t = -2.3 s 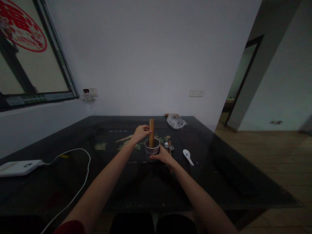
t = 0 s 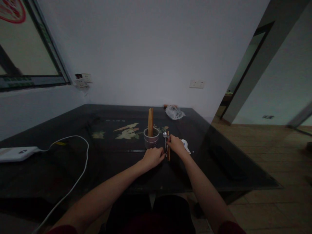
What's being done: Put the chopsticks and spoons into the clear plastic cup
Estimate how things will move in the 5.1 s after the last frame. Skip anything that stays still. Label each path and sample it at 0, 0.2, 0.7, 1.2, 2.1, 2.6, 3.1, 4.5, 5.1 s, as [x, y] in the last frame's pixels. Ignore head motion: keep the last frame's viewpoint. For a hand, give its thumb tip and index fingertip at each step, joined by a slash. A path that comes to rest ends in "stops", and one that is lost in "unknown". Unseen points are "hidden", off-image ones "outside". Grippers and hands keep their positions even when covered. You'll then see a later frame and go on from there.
pair of wooden chopsticks: [169, 146] [169, 146] [169, 146] [169, 145] [169, 145] [169, 146] [169, 146] [173, 143] [170, 139]
left hand: [165, 154]/[162, 155] [166, 155]/[162, 153] [166, 153]/[165, 153] [169, 155]/[169, 155] [168, 155]/[169, 154] [166, 155]/[169, 151] [167, 156]/[170, 148] stops
right hand: [168, 142]/[169, 140] [166, 144]/[168, 141] [169, 142]/[169, 141] [175, 142]/[173, 140] [175, 142]/[173, 141] [173, 139]/[173, 139] [169, 137]/[168, 135] [171, 137]/[172, 134] [168, 134]/[167, 131]

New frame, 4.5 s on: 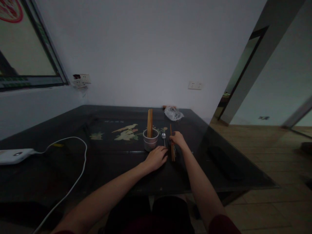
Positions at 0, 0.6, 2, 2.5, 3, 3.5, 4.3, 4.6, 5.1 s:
pair of wooden chopsticks: [172, 144] [169, 140] [165, 133] stops
left hand: [167, 157]/[169, 151] [167, 151]/[169, 149] [163, 147]/[164, 149] [164, 148]/[164, 149] [163, 147]/[161, 150] [163, 147]/[161, 150] [156, 137]/[156, 140] [142, 133]/[140, 124] [154, 146]/[146, 132]
right hand: [170, 138]/[171, 135] [167, 135]/[166, 132] [165, 133]/[165, 132] [165, 134]/[166, 132] [164, 134]/[165, 132] [163, 133]/[163, 132] [164, 131]/[165, 132] [163, 130]/[163, 130] [163, 130]/[163, 129]

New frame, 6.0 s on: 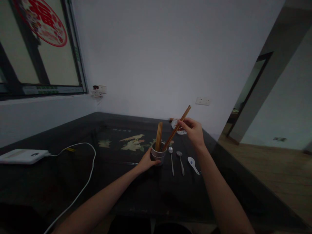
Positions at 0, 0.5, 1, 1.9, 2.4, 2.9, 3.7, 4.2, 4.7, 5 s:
pair of wooden chopsticks: [177, 128] [165, 133] [164, 137] stops
right hand: [178, 122]/[177, 124] [162, 129]/[164, 130] [162, 134]/[163, 135] [161, 135]/[163, 135] [161, 135]/[162, 135] [162, 136]/[162, 136] [164, 137]/[163, 136] [167, 158]/[166, 159] [161, 168]/[160, 169] [160, 168]/[160, 170]

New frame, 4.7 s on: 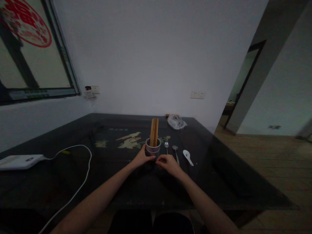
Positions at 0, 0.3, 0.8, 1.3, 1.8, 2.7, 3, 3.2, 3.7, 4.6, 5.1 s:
white ceramic soup spoon: [188, 157] [188, 157] [188, 157] [188, 157] [188, 157] [188, 157] [189, 150] [186, 141] [145, 129] [150, 139] [151, 141]
left hand: [155, 157]/[151, 144] [155, 156]/[150, 141] [148, 144]/[143, 134] [163, 153]/[168, 152] [183, 151]/[185, 150] [186, 155]/[182, 151] [187, 146]/[184, 146] [184, 136]/[182, 138] [144, 126]/[142, 130] [147, 138]/[145, 142] [148, 140]/[147, 143]
right hand: [156, 162]/[156, 164] [156, 163]/[156, 165] [157, 166]/[155, 166] [163, 165]/[161, 165] [193, 161]/[190, 162] [192, 166]/[189, 164] [191, 162]/[191, 164] [196, 158]/[194, 165] [168, 135]/[167, 141] [151, 155]/[156, 139] [151, 155]/[156, 140]

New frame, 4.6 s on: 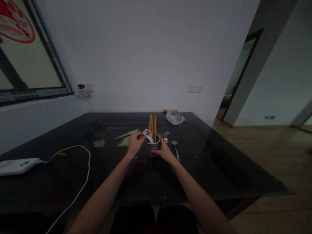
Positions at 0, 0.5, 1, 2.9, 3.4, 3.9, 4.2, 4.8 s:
long thin metal spoon: [166, 143] [166, 143] [166, 143] [166, 143] [166, 143] [166, 143] [166, 143] [167, 150]
left hand: [146, 135]/[144, 139] [147, 137]/[146, 140] [148, 137]/[146, 142] [144, 143]/[146, 143] [144, 153]/[148, 150] unknown
right hand: [151, 151]/[155, 136] [151, 151]/[155, 136] [151, 151]/[155, 136] [153, 153]/[156, 137] [154, 156]/[155, 141] [165, 147]/[162, 143] [169, 143]/[168, 143] [165, 147]/[168, 144]

